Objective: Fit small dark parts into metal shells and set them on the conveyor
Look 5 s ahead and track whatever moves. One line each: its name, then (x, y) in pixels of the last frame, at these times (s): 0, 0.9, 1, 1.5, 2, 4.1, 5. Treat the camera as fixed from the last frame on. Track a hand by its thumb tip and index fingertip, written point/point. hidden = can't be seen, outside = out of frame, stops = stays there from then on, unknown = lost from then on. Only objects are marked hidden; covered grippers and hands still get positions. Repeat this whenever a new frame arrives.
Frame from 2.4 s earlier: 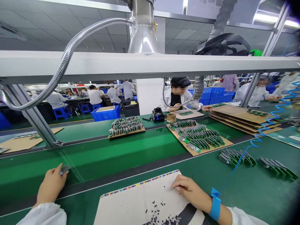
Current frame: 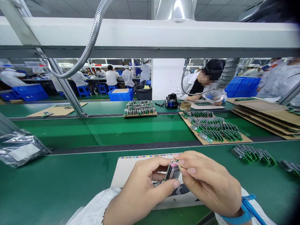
left hand: (181, 182)/(183, 163) (180, 182)/(183, 163) (180, 182)/(183, 162) (178, 184)/(183, 171) (176, 185)/(183, 176) (150, 146)/(151, 147) (148, 145)/(150, 147)
right hand: (187, 168)/(185, 175) (185, 167)/(186, 170) (184, 167)/(186, 169) (184, 172)/(193, 162) (182, 169)/(188, 163) (224, 142)/(228, 139) (172, 172)/(172, 176)

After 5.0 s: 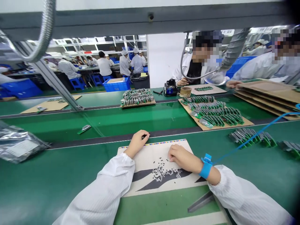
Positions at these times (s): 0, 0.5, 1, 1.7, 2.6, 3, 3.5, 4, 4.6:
green circuit board with metal shell: (84, 129) (90, 127) (97, 123) hidden hidden hidden hidden hidden hidden
left hand: (147, 134)/(149, 136) (98, 125)/(93, 123) (102, 123)/(102, 123) (172, 144)/(167, 142) (170, 152)/(174, 145) stops
right hand: (171, 158)/(171, 161) (169, 150)/(167, 154) (169, 144)/(167, 146) (184, 139)/(185, 138) (177, 143)/(176, 140) (174, 143)/(181, 138) (174, 143)/(172, 141) (175, 142)/(181, 140) (176, 148)/(186, 135)

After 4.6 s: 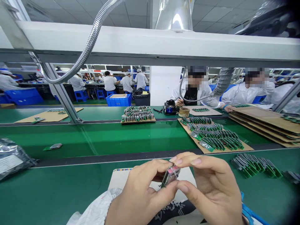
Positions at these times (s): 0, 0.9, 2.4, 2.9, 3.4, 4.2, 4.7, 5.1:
green circuit board with metal shell: (170, 176) (170, 177) hidden hidden (225, 165) stops
green circuit board with metal shell: (53, 147) (53, 147) hidden (99, 141) (111, 146) (157, 165) (174, 175) (174, 181)
right hand: (184, 178)/(194, 166) (182, 172)/(194, 167) (221, 156)/(222, 159) (204, 159)/(203, 159) (168, 189)/(169, 190) (177, 151)/(173, 151) (188, 168)/(188, 170) (185, 177)/(183, 181)

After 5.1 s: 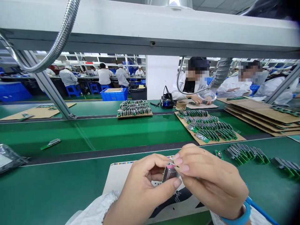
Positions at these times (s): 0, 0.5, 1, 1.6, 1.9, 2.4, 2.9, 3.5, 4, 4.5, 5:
green circuit board with metal shell: (170, 174) (167, 174) (166, 174) (165, 173) (166, 173) (164, 175) (169, 157) (230, 149) (226, 151) (223, 153) (224, 154)
green circuit board with metal shell: (51, 144) (51, 144) (51, 144) (51, 144) (51, 144) (51, 144) (51, 144) (102, 136) (110, 135) stops
left hand: (182, 183)/(177, 176) (181, 182)/(179, 175) (181, 184)/(178, 175) (178, 178)/(176, 173) (177, 175)/(175, 172) (174, 175)/(176, 174) (167, 163)/(160, 152) (117, 135)/(111, 131) (113, 134)/(109, 134) (114, 134)/(111, 135) (116, 136)/(112, 135)
right hand: (182, 170)/(179, 174) (181, 173)/(176, 182) (181, 174)/(175, 182) (177, 171)/(177, 168) (178, 171)/(183, 159) (175, 168)/(181, 164) (169, 157)/(165, 151) (225, 150)/(227, 146) (220, 152)/(226, 153) (225, 156)/(225, 158) (222, 156)/(223, 155)

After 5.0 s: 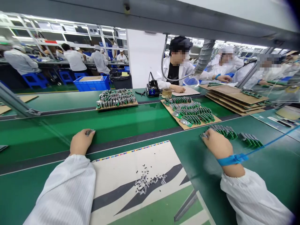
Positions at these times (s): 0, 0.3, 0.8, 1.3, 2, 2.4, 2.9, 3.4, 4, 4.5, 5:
green circuit board with metal shell: (89, 133) (90, 131) (91, 129) (94, 118) (123, 169) hidden hidden hidden hidden hidden (129, 186)
left hand: (95, 131)/(91, 131) (95, 131)/(91, 130) (96, 128)/(91, 125) (96, 116)/(96, 113) (153, 157)/(152, 149) (159, 173)/(158, 156) (168, 194)/(166, 170) (167, 192)/(165, 171) (166, 186)/(163, 170) (168, 189)/(164, 171) (165, 185)/(162, 170)
right hand: (202, 137)/(202, 136) (166, 176)/(165, 174) (169, 172)/(168, 177) (167, 172)/(164, 177) (169, 162)/(171, 156) (172, 163)/(170, 164) (165, 167)/(160, 173) (167, 170)/(159, 176) (163, 167)/(155, 176) (166, 167)/(157, 178) (166, 170)/(155, 178)

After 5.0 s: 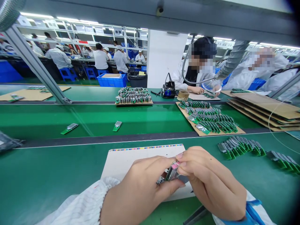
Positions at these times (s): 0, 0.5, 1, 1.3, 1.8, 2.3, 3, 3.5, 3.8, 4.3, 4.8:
green circuit board with metal shell: (172, 173) (173, 173) (173, 171) (174, 171) (172, 150) (202, 128) (216, 148) (216, 148) (216, 148) hidden hidden
green circuit board with metal shell: (117, 126) (117, 126) (117, 126) (117, 126) (117, 126) (148, 126) (113, 109) (119, 121) (121, 119) (141, 120) (165, 160)
green circuit board with metal shell: (69, 128) (69, 128) (69, 128) (69, 128) (69, 128) (69, 128) (69, 128) (69, 128) (126, 124) (168, 126) (183, 159)
left hand: (183, 185)/(180, 170) (180, 182)/(179, 172) (179, 179)/(178, 172) (180, 179)/(181, 171) (179, 163)/(167, 144) (151, 128)/(151, 125) (114, 111)/(116, 109) (125, 126)/(118, 124) (129, 124)/(123, 122) (158, 129)/(146, 124) (186, 169)/(164, 164)
right hand: (187, 170)/(177, 175) (182, 167)/(178, 173) (182, 174)/(181, 164) (180, 168)/(181, 165) (177, 149)/(181, 139) (211, 139)/(206, 135) (163, 169)/(163, 171) (167, 153)/(164, 159) (174, 148)/(173, 153) (190, 155)/(190, 160) (209, 157)/(209, 159)

